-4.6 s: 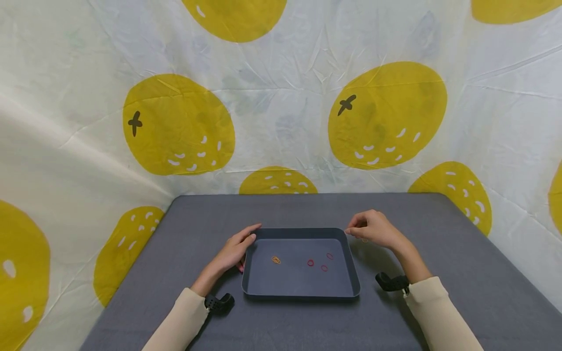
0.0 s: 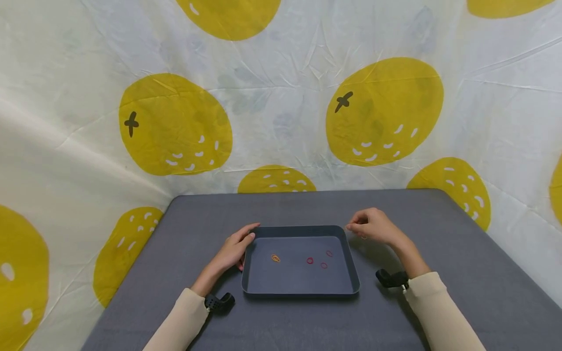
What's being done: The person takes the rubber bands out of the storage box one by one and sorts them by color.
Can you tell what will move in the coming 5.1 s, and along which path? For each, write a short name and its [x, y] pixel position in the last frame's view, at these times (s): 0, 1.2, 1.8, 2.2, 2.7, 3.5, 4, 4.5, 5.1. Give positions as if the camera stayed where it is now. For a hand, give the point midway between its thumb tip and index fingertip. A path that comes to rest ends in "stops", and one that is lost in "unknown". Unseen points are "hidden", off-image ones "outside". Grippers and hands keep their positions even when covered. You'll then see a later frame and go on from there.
orange rubber band: [347, 228] [371, 235] stops
right hand: [356, 231] [380, 237] [380, 237] [381, 237] [378, 233] [374, 231] stops

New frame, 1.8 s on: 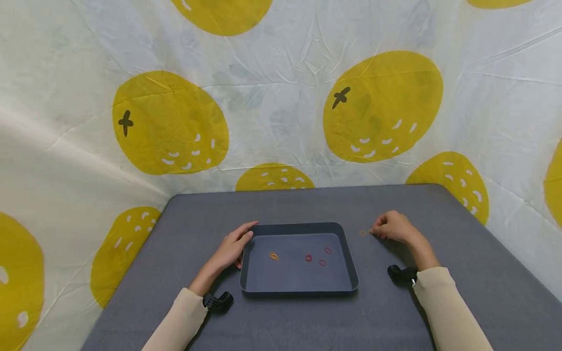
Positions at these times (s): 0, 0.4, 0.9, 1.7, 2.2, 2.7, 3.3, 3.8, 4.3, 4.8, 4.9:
right hand: [379, 234] [379, 234] [376, 230] [373, 228] [370, 229] [370, 229] [370, 228] [369, 222] [364, 217] [355, 214] [352, 214]

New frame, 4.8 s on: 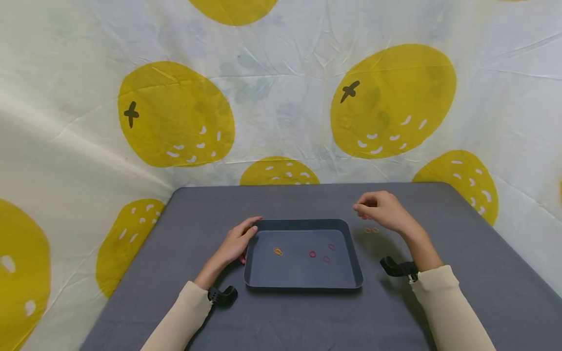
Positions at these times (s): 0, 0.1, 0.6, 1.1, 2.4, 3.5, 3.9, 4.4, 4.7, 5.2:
right hand: [361, 212] [359, 211] [346, 205] [327, 204] [281, 243] stops

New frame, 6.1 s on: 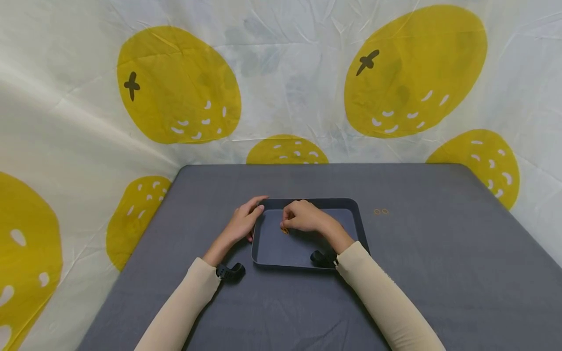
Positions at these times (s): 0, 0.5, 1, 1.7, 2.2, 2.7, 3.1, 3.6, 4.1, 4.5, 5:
orange rubber band: [284, 230] [285, 230] [285, 230] [283, 230] [284, 225] [293, 211] [321, 208] [362, 203] [380, 206] [385, 207] [382, 211]
right hand: [288, 228] [288, 229] [290, 230] [288, 228] [290, 223] [300, 213] [330, 211] [371, 205] [388, 205] [394, 206] [390, 211]

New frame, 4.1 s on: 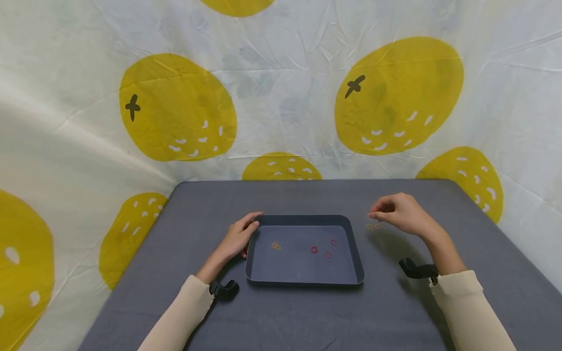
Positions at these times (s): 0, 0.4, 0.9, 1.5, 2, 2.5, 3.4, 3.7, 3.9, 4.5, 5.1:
orange rubber band: [370, 218] [375, 220] [372, 224] [365, 230] [363, 232] [357, 237] stops
right hand: [377, 218] [384, 219] [380, 224] [371, 230] [369, 232] [364, 237] stops

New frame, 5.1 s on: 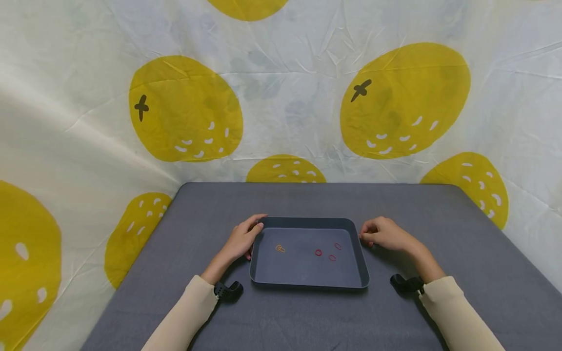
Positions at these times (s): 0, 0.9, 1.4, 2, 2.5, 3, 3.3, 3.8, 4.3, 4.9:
right hand: [367, 240] [366, 241] [367, 240] [368, 241] [368, 237] [351, 221] [318, 222] [283, 243] [283, 249] [287, 240]

